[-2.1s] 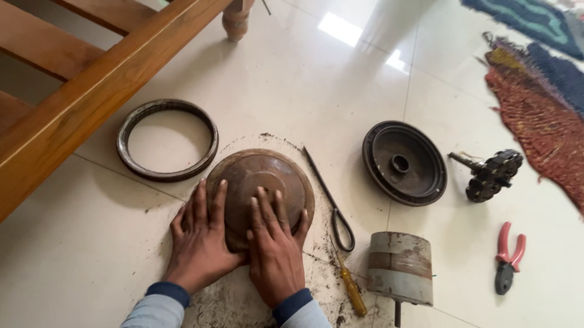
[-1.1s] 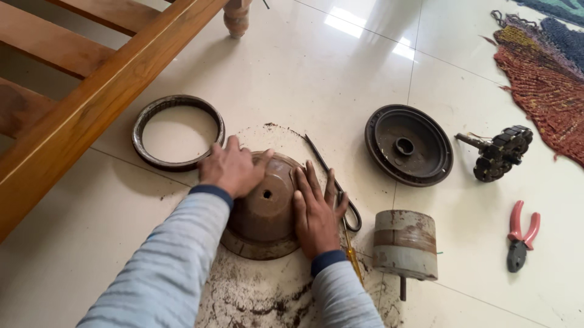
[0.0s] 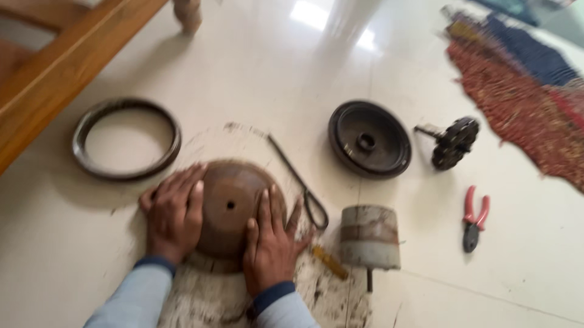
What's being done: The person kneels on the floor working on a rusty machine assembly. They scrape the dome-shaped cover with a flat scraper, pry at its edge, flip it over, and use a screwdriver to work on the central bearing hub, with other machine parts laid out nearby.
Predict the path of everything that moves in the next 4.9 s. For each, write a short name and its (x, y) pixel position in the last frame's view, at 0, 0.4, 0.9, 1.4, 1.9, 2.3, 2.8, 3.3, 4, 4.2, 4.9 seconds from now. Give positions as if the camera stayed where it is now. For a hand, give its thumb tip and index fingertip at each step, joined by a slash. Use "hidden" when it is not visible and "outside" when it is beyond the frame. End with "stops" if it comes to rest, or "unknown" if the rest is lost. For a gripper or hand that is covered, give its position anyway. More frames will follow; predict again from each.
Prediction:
rusty dome-shaped cover: (230, 215) (229, 213) (238, 200) stops
flat reddish-brown scraper piece: hidden hidden hidden hidden hidden (230, 252) hidden hidden hidden hidden (274, 204)
left hand: (198, 187)/(204, 166) (197, 185)/(202, 165) (203, 174)/(204, 156) (205, 176)/(209, 157) (201, 177)/(205, 159) (198, 177)/(202, 158) (199, 178)/(204, 159) (199, 177)/(202, 159) (200, 180)/(204, 160) (201, 178)/(203, 160) (195, 177)/(198, 161)
right hand: (250, 231)/(261, 201) (218, 241)/(221, 205) (233, 225)/(237, 194) (227, 240)/(221, 205) (251, 225)/(255, 194) (213, 256)/(253, 214) (238, 249)/(250, 218) (249, 249)/(249, 212) (252, 249)/(234, 215) (234, 244)/(232, 219) (259, 228)/(275, 203)

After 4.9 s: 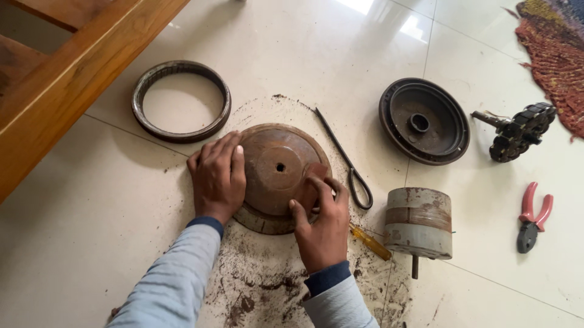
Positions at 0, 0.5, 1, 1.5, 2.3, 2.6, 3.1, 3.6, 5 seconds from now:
rusty dome-shaped cover: (276, 178) (277, 172) (298, 147) (301, 149) (302, 149) (300, 149) (297, 147) (293, 148) (278, 152)
flat reddish-brown scraper piece: (313, 182) (319, 179) (345, 138) (323, 154) (327, 153) (337, 153) (341, 159) (346, 166) (336, 188)
left hand: (238, 148)/(240, 134) (246, 145)/(240, 131) (280, 164)/(255, 124) (302, 201)/(278, 117) (306, 201)/(279, 120) (309, 202)/(277, 121) (304, 166)/(271, 118) (279, 149)/(264, 120) (265, 104)/(238, 116)
right hand: (296, 205)/(313, 182) (307, 185)/(322, 153) (344, 157)/(357, 118) (322, 182)/(330, 149) (321, 187)/(327, 150) (326, 183)/(333, 152) (313, 190)/(337, 167) (305, 180)/(319, 163) (324, 121)/(328, 123)

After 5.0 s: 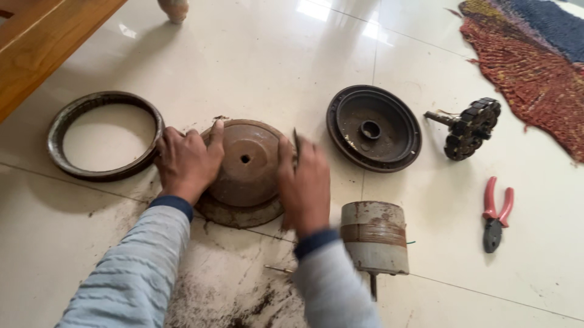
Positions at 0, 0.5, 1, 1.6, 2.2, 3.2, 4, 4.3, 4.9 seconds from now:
rusty dome-shaped cover: (241, 172) (250, 179) (255, 179) (227, 159) (236, 147) (253, 126) (236, 137) (233, 138) (255, 150)
dark loop-handled metal screwdriver: (296, 141) (296, 141) (296, 141) (296, 141) (296, 141) (296, 141) (296, 141) (296, 141) (314, 186)
left hand: (219, 125)/(196, 140) (234, 134)/(200, 143) (227, 137)/(193, 125) (116, 110)/(162, 155) (148, 93)/(181, 141) (228, 79)/(224, 130) (193, 85)/(196, 142) (188, 84)/(193, 146) (268, 172)/(259, 173)
right hand: (277, 138)/(285, 139) (260, 105)/(293, 128) (258, 102)/(293, 131) (252, 98)/(287, 140) (276, 84)/(300, 133) (312, 61)/(309, 81) (313, 136)/(307, 137) (293, 161)/(302, 144) (286, 225)/(299, 205)

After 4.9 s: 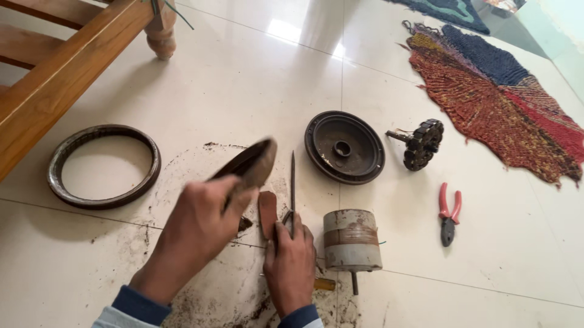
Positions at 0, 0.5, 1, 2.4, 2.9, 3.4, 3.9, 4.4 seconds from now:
rusty dome-shaped cover: (239, 173) (208, 212) (213, 209) (224, 187) (227, 188) (226, 193) (227, 201) (225, 201)
dark loop-handled metal screwdriver: (293, 202) (293, 211) (307, 219) (281, 244) (283, 219) (259, 247) (260, 269) (265, 246)
left hand: (253, 193)/(243, 194) (214, 254)/(226, 237) (244, 260)/(229, 225) (246, 238)/(235, 209) (263, 231)/(242, 212) (268, 221)/(233, 184) (272, 247)/(222, 194) (268, 249)/(222, 195)
right hand: (269, 240)/(280, 221) (278, 239)/(293, 227) (293, 232)/(301, 221) (282, 222)/(286, 233) (303, 214)/(300, 221) (287, 224)/(293, 230) (274, 255)/(276, 249) (284, 241)/(287, 239)

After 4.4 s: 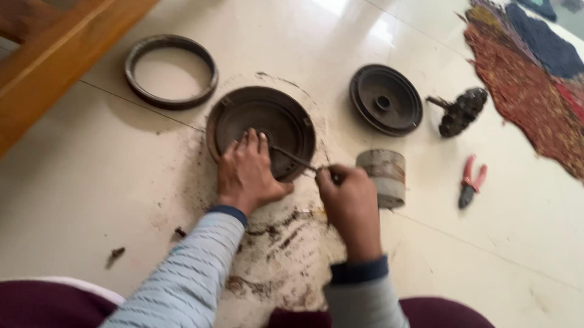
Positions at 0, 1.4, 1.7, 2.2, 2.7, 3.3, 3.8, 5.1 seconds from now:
dark loop-handled metal screwdriver: (306, 165) (290, 175) (289, 174) (288, 174) (287, 174) (288, 170) (291, 168) (281, 164)
left hand: (293, 187)/(258, 131) (271, 179)/(260, 135) (271, 177)/(260, 129) (232, 118)/(252, 124) (237, 120)/(236, 128) (236, 118)/(238, 121) (265, 141)/(248, 148) (271, 169)/(239, 139)
right hand: (315, 174)/(317, 175) (299, 199)/(296, 179) (298, 196)/(295, 178) (297, 198)/(296, 178) (292, 199)/(294, 180) (293, 192)/(293, 173) (300, 189)/(298, 173) (292, 200)/(291, 188)

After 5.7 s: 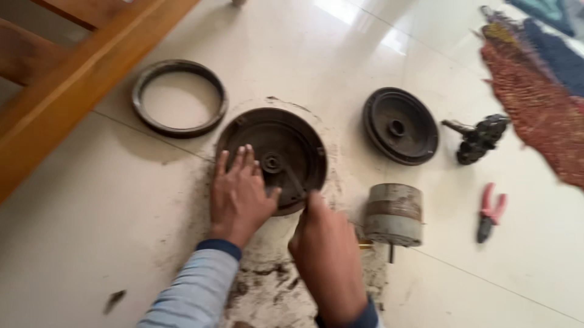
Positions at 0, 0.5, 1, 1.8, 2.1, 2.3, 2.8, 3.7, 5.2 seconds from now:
rusty dome-shaped cover: (271, 161) (263, 147) (264, 144) (266, 141) (265, 139) (266, 136) (260, 126) (258, 131) (256, 146)
flat reddish-brown scraper piece: hidden (312, 182) (312, 182) (312, 182) hidden hidden hidden hidden (315, 152)
dark loop-handled metal screwdriver: (297, 185) (300, 190) (297, 192) (291, 195) (284, 176) (283, 168) (286, 167) (288, 151) (338, 145)
left hand: (276, 187)/(252, 156) (273, 180)/(249, 153) (264, 176)/(252, 160) (266, 167)/(253, 147) (265, 165)/(253, 158) (268, 158)/(255, 145) (260, 149)/(248, 145) (257, 159)/(246, 155) (261, 188)/(247, 181)
right hand: (306, 221)/(309, 220) (310, 222)/(314, 215) (305, 228)/(306, 216) (299, 226)/(302, 214) (297, 210)/(293, 185) (297, 199)/(298, 192) (291, 188)/(297, 181) (305, 185)/(306, 173) (321, 164)/(325, 166)

